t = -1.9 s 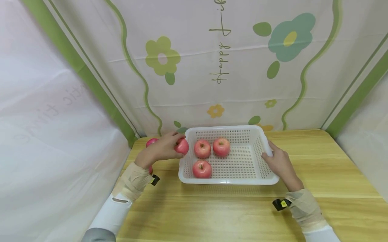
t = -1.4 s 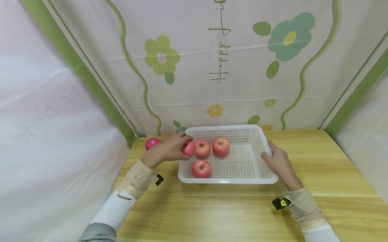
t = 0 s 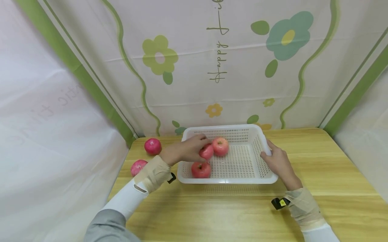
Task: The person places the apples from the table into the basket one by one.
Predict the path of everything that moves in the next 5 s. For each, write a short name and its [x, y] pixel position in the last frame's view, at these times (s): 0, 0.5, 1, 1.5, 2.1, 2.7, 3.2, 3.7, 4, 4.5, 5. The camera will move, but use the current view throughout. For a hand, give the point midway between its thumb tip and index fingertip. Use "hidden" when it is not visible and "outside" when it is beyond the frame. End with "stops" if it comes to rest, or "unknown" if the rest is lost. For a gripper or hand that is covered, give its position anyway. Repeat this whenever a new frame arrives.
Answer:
red apple: [206, 151] [211, 154] [215, 156] [217, 158] [221, 160] [225, 163] [225, 166] [224, 168] [224, 168] stops
left hand: [210, 154] [216, 156] [220, 158] [222, 161] [224, 166] [229, 166] [228, 169] [229, 171] [230, 172] [229, 172] [227, 167]

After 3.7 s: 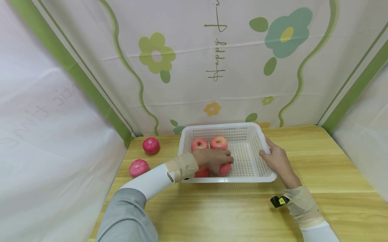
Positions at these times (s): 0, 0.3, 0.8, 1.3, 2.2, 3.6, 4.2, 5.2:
left hand: [228, 170] [229, 170] [228, 170] [226, 166] [209, 149] [176, 135] [162, 136] [154, 137]

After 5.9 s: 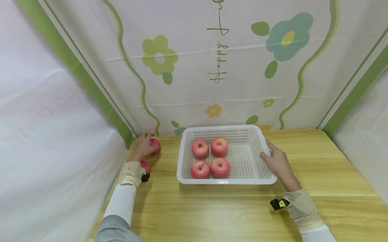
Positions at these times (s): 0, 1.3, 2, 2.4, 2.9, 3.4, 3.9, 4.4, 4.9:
deep pink apple: [153, 147] [153, 145] [153, 146] [152, 145] [150, 144] [151, 141] [153, 138] [155, 136] [158, 134]
left hand: [155, 141] [155, 144] [155, 144] [154, 144] [152, 143] [153, 140] [155, 137] [157, 134] [161, 133]

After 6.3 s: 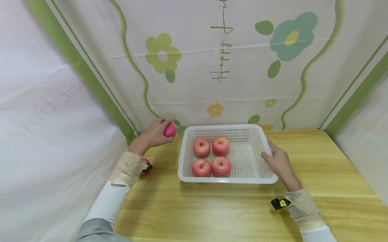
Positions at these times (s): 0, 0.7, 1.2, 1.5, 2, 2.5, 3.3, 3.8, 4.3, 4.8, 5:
deep pink apple: [169, 130] [174, 130] [177, 129] [178, 129] [182, 128] [187, 127] [193, 127] [197, 126] [201, 126] [206, 127] [208, 127]
left hand: [172, 130] [177, 130] [180, 129] [182, 129] [185, 128] [190, 127] [196, 126] [200, 126] [204, 127] [209, 127] [212, 127]

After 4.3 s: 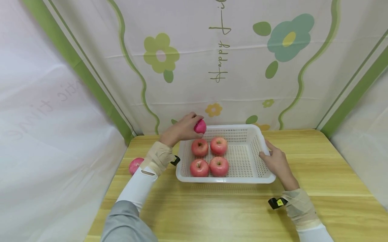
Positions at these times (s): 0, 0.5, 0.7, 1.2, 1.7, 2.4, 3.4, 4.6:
deep pink apple: [199, 126] [204, 127] [206, 127] [213, 127] [218, 127] [223, 128] [233, 131] [241, 137]
left hand: [202, 127] [207, 127] [210, 127] [218, 128] [221, 128] [228, 129] [237, 132] [245, 138]

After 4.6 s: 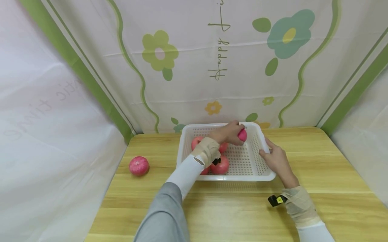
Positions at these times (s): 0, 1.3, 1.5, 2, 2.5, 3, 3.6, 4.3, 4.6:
deep pink apple: [241, 135] [244, 140] [244, 141] [244, 143] [243, 145] stops
left hand: [245, 136] [249, 142] [249, 143] [249, 146] [248, 146] [249, 147] [249, 144] [243, 138] [239, 135]

